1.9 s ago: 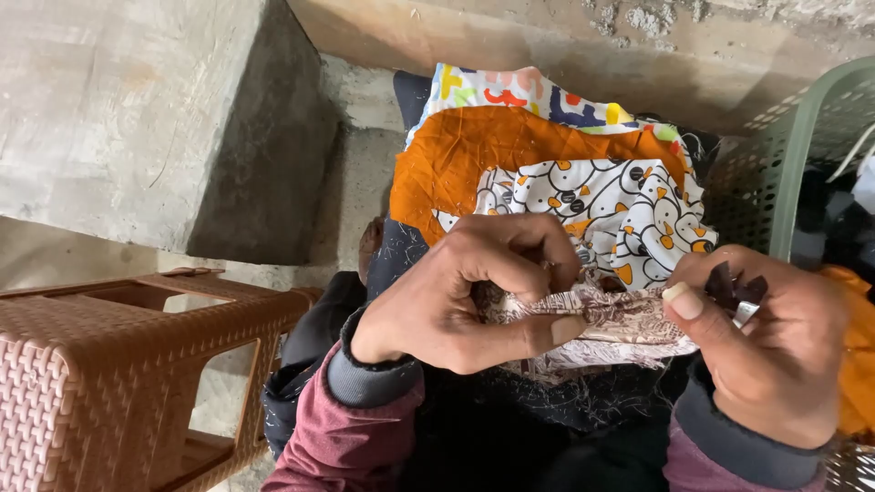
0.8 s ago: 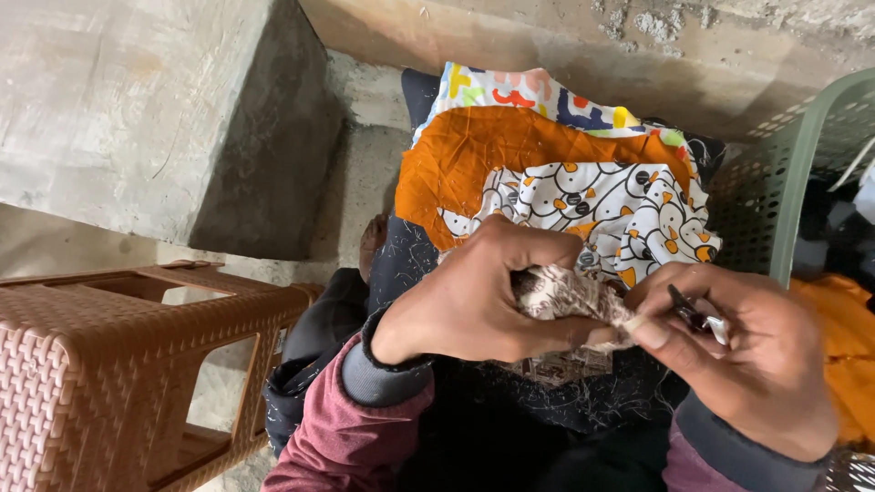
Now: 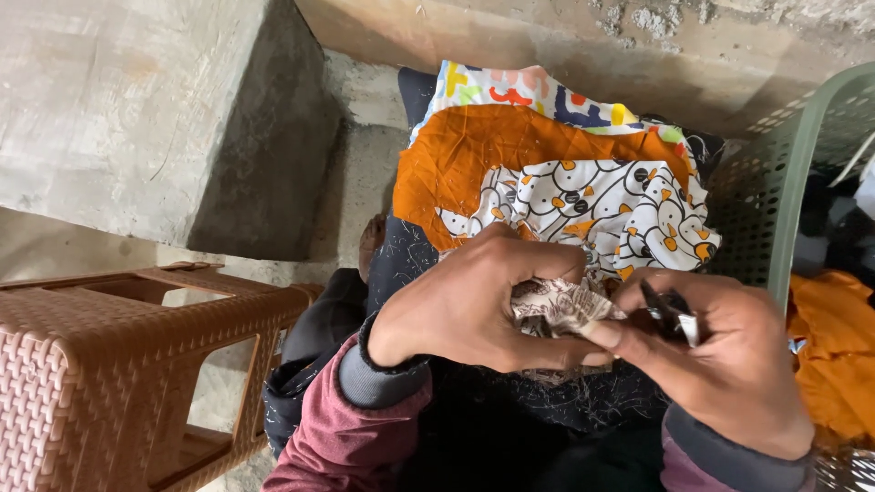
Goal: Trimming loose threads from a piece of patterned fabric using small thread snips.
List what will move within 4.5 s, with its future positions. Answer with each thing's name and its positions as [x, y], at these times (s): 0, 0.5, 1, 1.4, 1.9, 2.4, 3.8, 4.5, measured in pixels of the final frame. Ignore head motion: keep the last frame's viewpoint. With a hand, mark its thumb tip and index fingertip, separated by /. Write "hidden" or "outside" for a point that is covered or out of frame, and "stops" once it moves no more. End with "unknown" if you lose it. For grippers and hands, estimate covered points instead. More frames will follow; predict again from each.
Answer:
cream and brown patterned fabric: [561, 312] [575, 326] [582, 318] [569, 302] [561, 295] stops
small black thread snips: [670, 313] [683, 317] [716, 305] [700, 309] [698, 322] [631, 304] [679, 313] [746, 280]
left hand: [597, 354]/[551, 313] [591, 360]/[584, 328] [579, 251]/[545, 273] [609, 304]/[576, 261] [602, 311]/[538, 266] [604, 315]/[532, 266] [602, 322]/[562, 261] [606, 332]/[564, 267]
right hand: [595, 328]/[620, 333] [619, 326]/[627, 330] [643, 309]/[655, 321] [620, 309]/[632, 328] [627, 317]/[633, 324] [650, 305]/[629, 330] [623, 294]/[632, 308] [686, 266]/[678, 294]

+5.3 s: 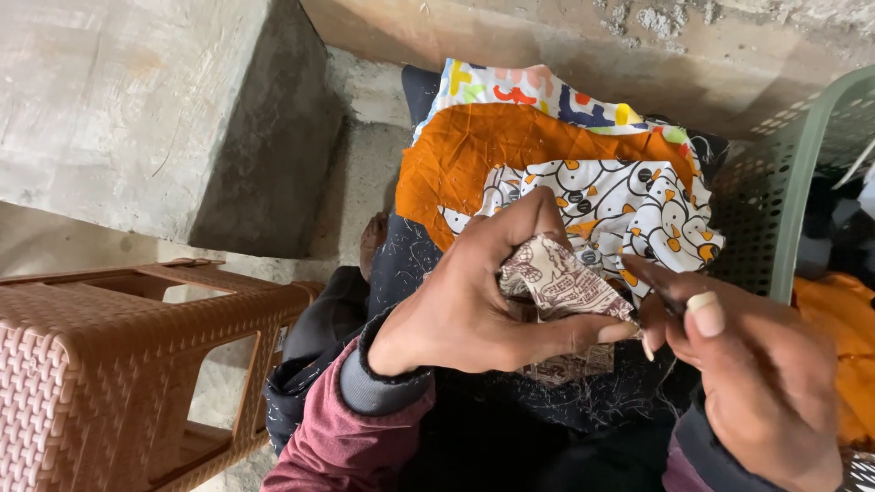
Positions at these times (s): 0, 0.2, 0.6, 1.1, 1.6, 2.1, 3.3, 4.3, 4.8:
small black thread snips: [663, 294] [642, 306] [638, 311] [638, 309] [634, 307] [633, 305] [714, 314] [693, 326] [714, 331]
left hand: [606, 327]/[543, 268] [612, 324]/[541, 265] [616, 323]/[537, 262] [617, 323]/[543, 262] [617, 324]/[537, 260] [620, 320]/[539, 260] [599, 301]/[525, 244] [599, 322]/[529, 261] [608, 333]/[533, 266]
right hand: [694, 313]/[662, 305] [671, 312]/[625, 289] [659, 307]/[654, 364] [655, 304]/[650, 364] [655, 305]/[643, 357] [651, 301]/[633, 346] [650, 299]/[656, 299] [630, 339]/[634, 287] [644, 300]/[643, 308]

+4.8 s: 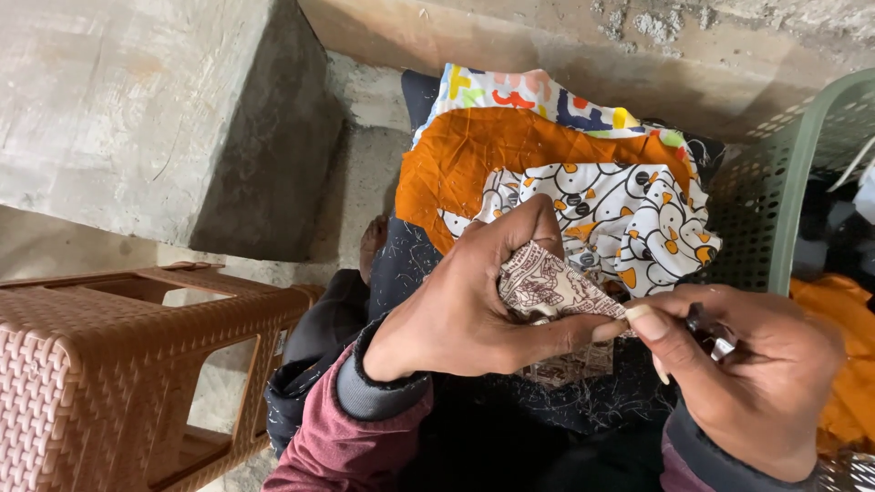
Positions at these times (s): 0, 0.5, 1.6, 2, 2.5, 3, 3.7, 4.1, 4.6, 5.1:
small black thread snips: [710, 332] [745, 292] [635, 311] stops
left hand: [606, 334]/[532, 268] [613, 337]/[543, 266] [605, 316]/[531, 254] [607, 322]/[529, 253] [606, 320]/[532, 255] [608, 322]/[536, 257] [619, 331]/[552, 268] [623, 334]/[552, 266] [622, 335]/[554, 270] [622, 336]/[567, 269]
right hand: [641, 302]/[640, 310] [677, 262]/[671, 290] [653, 302]/[645, 359] [652, 300]/[643, 360] [650, 302]/[646, 360] [648, 303]/[647, 361] [654, 300]/[647, 361] [651, 308]/[623, 330] [648, 303]/[625, 336] [640, 305]/[623, 335]

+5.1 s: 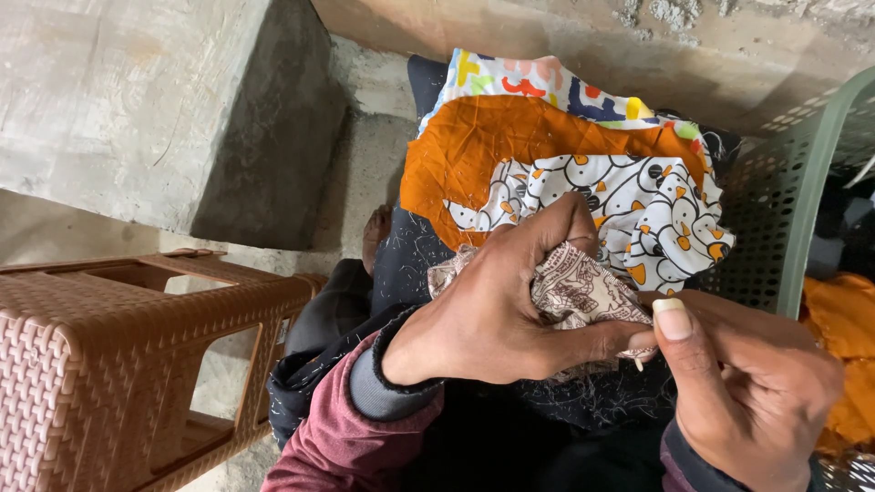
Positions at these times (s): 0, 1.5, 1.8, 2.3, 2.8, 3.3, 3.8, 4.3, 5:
cream and brown patterned fabric: [580, 297] [598, 312] [603, 315] [587, 298] [583, 304] [577, 297] [573, 290] [570, 289] [576, 294]
small black thread snips: [648, 314] [745, 316] [794, 305] [719, 308] [754, 309] [756, 322] [758, 323] [677, 319] [658, 319]
left hand: [643, 343]/[584, 271] [650, 364]/[619, 287] [652, 364]/[621, 290] [634, 346]/[602, 281] [627, 371]/[575, 299] [633, 342]/[569, 278] [633, 321]/[551, 273] [626, 328]/[549, 275] [631, 330]/[550, 265]
right hand: [658, 308]/[637, 338] [667, 288]/[675, 305] [707, 277]/[700, 292] [619, 315]/[629, 311] [651, 310]/[655, 309] [651, 323]/[669, 318] [643, 321]/[665, 305] [705, 310]/[644, 297] [676, 317]/[662, 351]

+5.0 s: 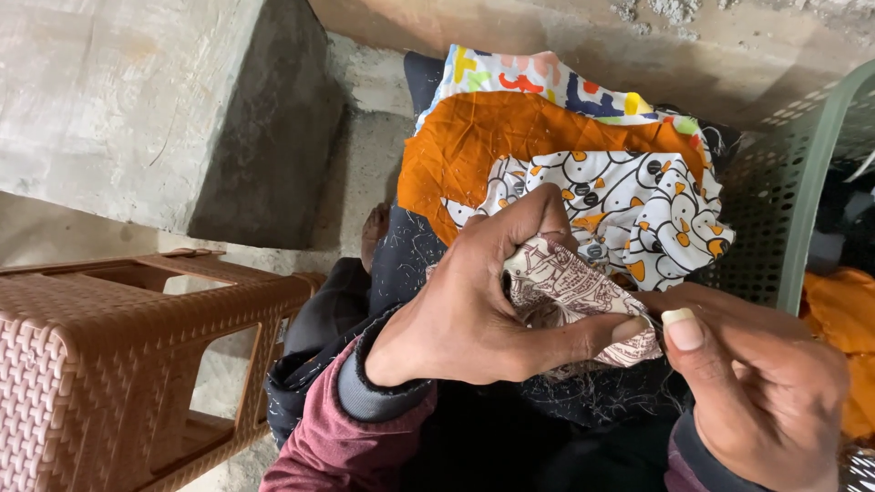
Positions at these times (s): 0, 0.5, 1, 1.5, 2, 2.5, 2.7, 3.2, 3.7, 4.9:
small black thread snips: [656, 318] [651, 315] [650, 316] [647, 317] [650, 319] [648, 320] [647, 320] [644, 319] [646, 321] [637, 311]
left hand: [627, 331]/[545, 266] [626, 331]/[540, 265] [626, 331]/[544, 265] [630, 336]/[544, 267] [634, 341]/[560, 277] [637, 346]/[566, 277] [636, 344]/[563, 277] [635, 346]/[566, 279] [632, 341]/[564, 275] [644, 350]/[580, 283]
right hand: [674, 317]/[661, 351] [662, 312]/[714, 384] [664, 314]/[706, 385] [660, 314]/[695, 384] [676, 314]/[645, 331] [664, 313]/[636, 337] [666, 312]/[639, 341] [659, 308]/[672, 372] [665, 311]/[634, 329] [650, 309]/[634, 319]

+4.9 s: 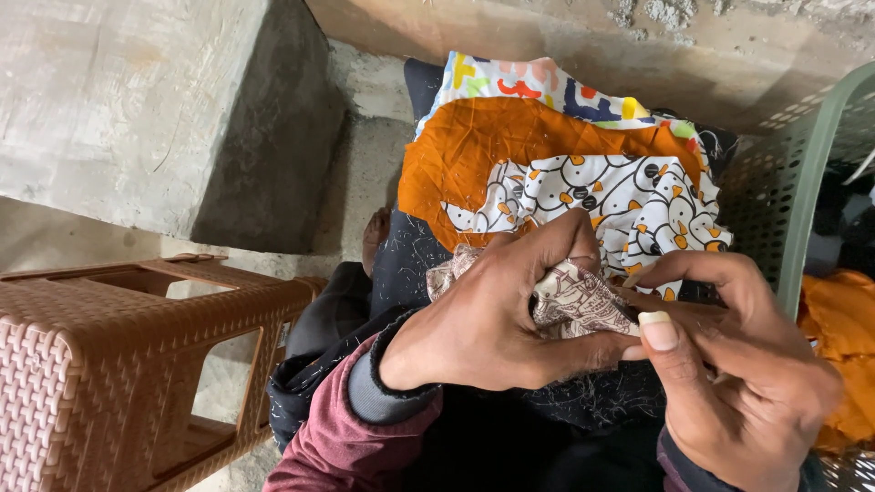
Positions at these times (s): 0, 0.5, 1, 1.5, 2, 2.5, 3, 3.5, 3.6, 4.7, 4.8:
small black thread snips: [632, 312] [630, 311] [705, 326] [702, 338] [726, 344] [741, 352] [649, 325] stops
left hand: [638, 348]/[575, 283] [634, 349]/[578, 281] [624, 345]/[551, 277] [613, 328]/[582, 270] [618, 322]/[560, 281] [616, 340]/[544, 285] [619, 339]/[558, 290] [623, 336]/[544, 279] [622, 337]/[548, 279] [629, 348]/[558, 288] [624, 342]/[552, 288]
right hand: [645, 309]/[630, 319] [653, 311]/[632, 327] [658, 350]/[653, 296] [617, 308]/[626, 318] [635, 321]/[658, 319] [647, 341]/[662, 330] [675, 328]/[631, 302] [665, 329]/[641, 324] [666, 329]/[641, 326] [656, 321]/[695, 391] [660, 322]/[652, 367]

